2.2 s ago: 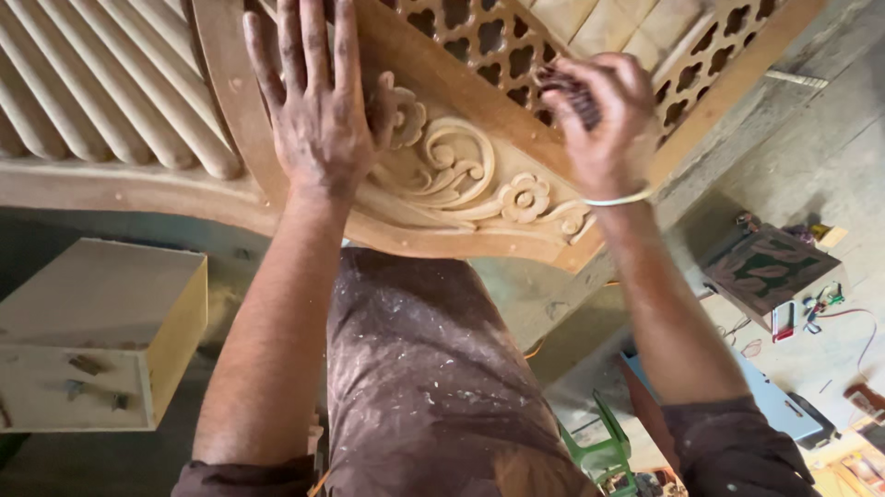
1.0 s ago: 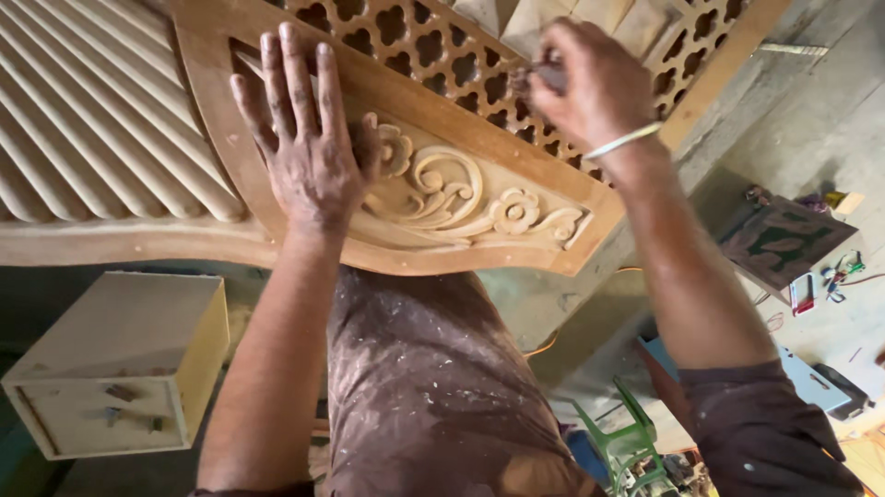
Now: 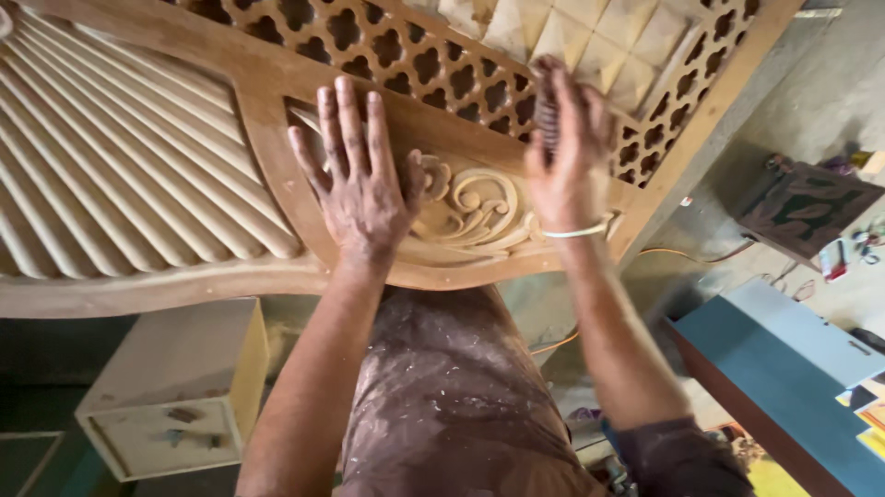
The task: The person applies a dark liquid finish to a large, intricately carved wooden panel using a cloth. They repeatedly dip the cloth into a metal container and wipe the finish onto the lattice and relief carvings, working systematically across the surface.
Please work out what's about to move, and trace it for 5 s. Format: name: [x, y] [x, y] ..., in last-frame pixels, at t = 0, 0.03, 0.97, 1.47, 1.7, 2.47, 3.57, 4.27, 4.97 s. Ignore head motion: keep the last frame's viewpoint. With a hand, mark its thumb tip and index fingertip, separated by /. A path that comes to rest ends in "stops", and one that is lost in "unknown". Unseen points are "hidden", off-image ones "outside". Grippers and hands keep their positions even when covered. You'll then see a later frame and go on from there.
dark striped polishing cloth: [548, 105] [528, 93] outside [630, 184] outside outside [493, 99] [501, 82] [507, 144]
left hand: [413, 147]/[366, 90] [413, 147]/[367, 89] [186, 48]/outside [244, 71]/outside [222, 71]/outside [224, 69]/outside [390, 92]/[334, 41] [391, 93]/[334, 45] [403, 90]/[346, 47]
right hand: [542, 123]/[559, 68] [521, 118]/[534, 61] [234, 6]/outside [626, 171]/[668, 152] [704, 123]/[755, 96] outside [498, 130]/[496, 99] [510, 110]/[496, 74] [511, 163]/[504, 135]

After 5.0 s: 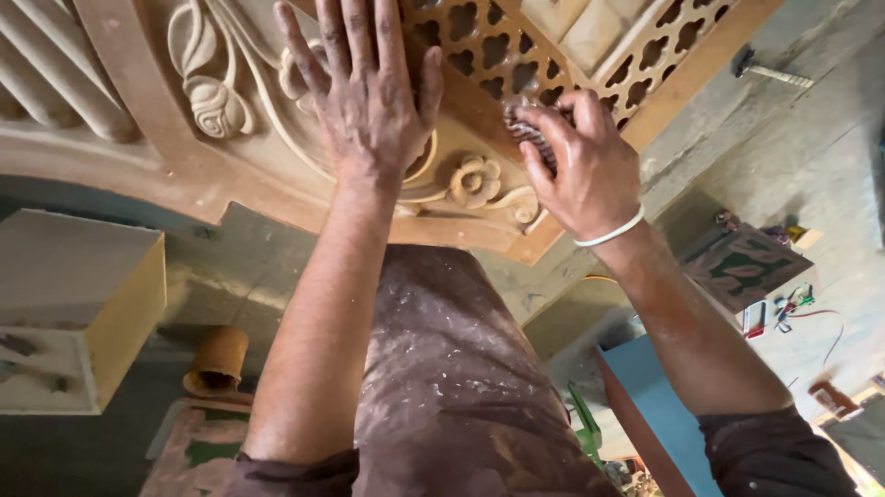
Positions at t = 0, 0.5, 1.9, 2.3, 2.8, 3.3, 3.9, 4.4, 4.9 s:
dark striped polishing cloth: [532, 127] [553, 120] [560, 117] [571, 108] [574, 101] [588, 83] [617, 69] outside [555, 137]
left hand: [430, 42]/outside [431, 41]/outside [454, 45]/outside [469, 76]/outside [474, 74]/outside [472, 76]/outside [477, 75]/outside [399, 54]/outside [351, 35]/outside
right hand: [532, 150]/[532, 117] [530, 113]/[548, 103] [556, 122]/[566, 101] [565, 119]/[588, 83] [575, 138]/[582, 97] [583, 86]/[601, 68] [590, 89]/[634, 45] [479, 57]/outside [535, 159]/[566, 109]

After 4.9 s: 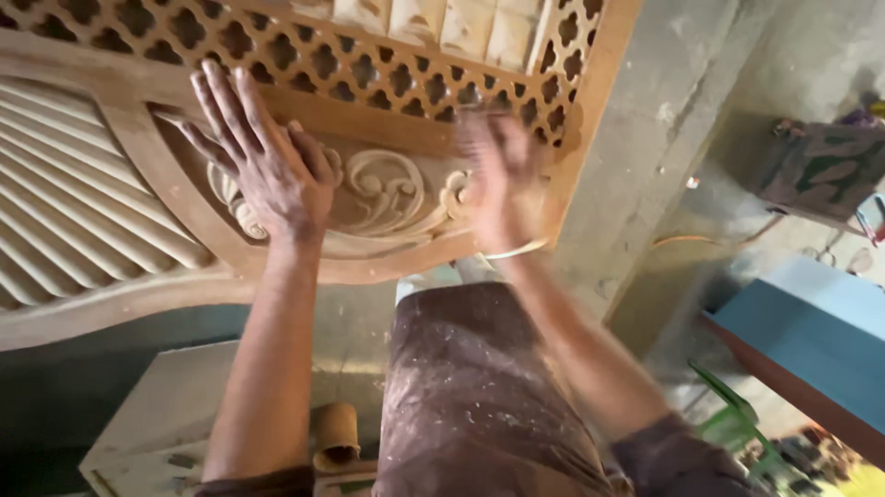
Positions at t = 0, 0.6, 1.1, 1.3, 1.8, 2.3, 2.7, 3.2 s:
dark striped polishing cloth: [477, 131] [561, 159] [566, 97] outside outside outside outside [430, 64]
left hand: [283, 122]/[231, 73] [283, 119]/[229, 68] [289, 115]/[233, 63] [289, 119]/[238, 67] [287, 128]/[231, 82] [295, 133]/[231, 89] [271, 134]/[204, 98] [286, 135]/[223, 128]
right hand: [475, 157]/[469, 105] [555, 181]/[575, 132] [589, 127]/[586, 77] [623, 24]/outside outside unknown

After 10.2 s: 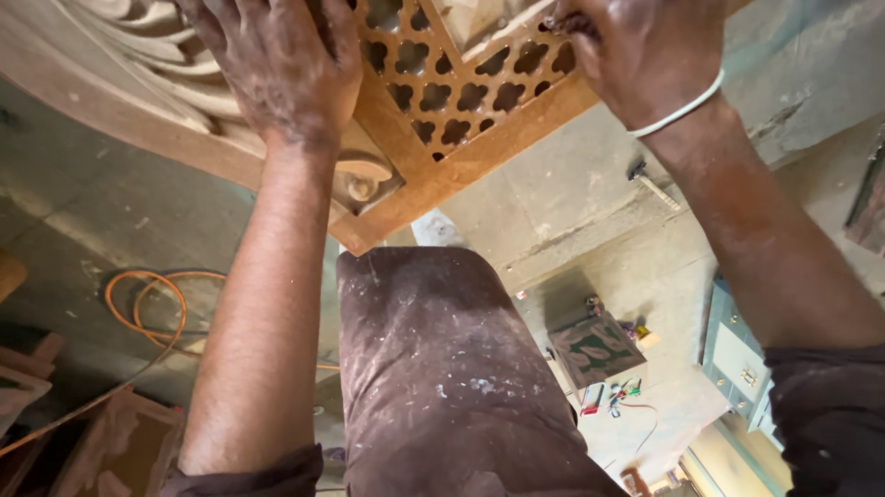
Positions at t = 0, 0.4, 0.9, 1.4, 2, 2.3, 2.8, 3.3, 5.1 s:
dark striped polishing cloth: [570, 22] [541, 38] [507, 55] [460, 123] [590, 59] outside outside outside outside
left hand: outside outside outside outside outside [364, 32]/outside [457, 132]/[406, 78] [481, 115]/[431, 57] [427, 4]/outside

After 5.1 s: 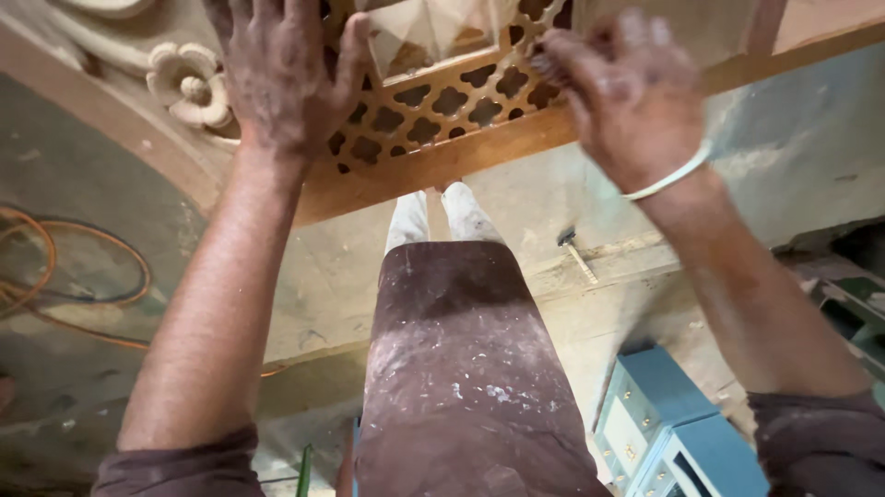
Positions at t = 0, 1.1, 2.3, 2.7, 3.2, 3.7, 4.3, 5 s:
dark striped polishing cloth: [556, 62] [568, 53] [556, 76] [598, 70] [578, 47] [583, 35] [563, 9] [559, 2]
left hand: [349, 22]/outside [347, 22]/outside [324, 14]/outside [329, 16]/outside [324, 24]/outside [323, 15]/outside [317, 15]/outside [325, 17]/outside
right hand: [572, 95]/[560, 56] [557, 84]/[541, 60] [584, 108]/[549, 82] [568, 82]/[593, 62] [569, 58]/[593, 36] [594, 60]/[574, 34] [579, 26]/[582, 17] [558, 12]/[560, 10]

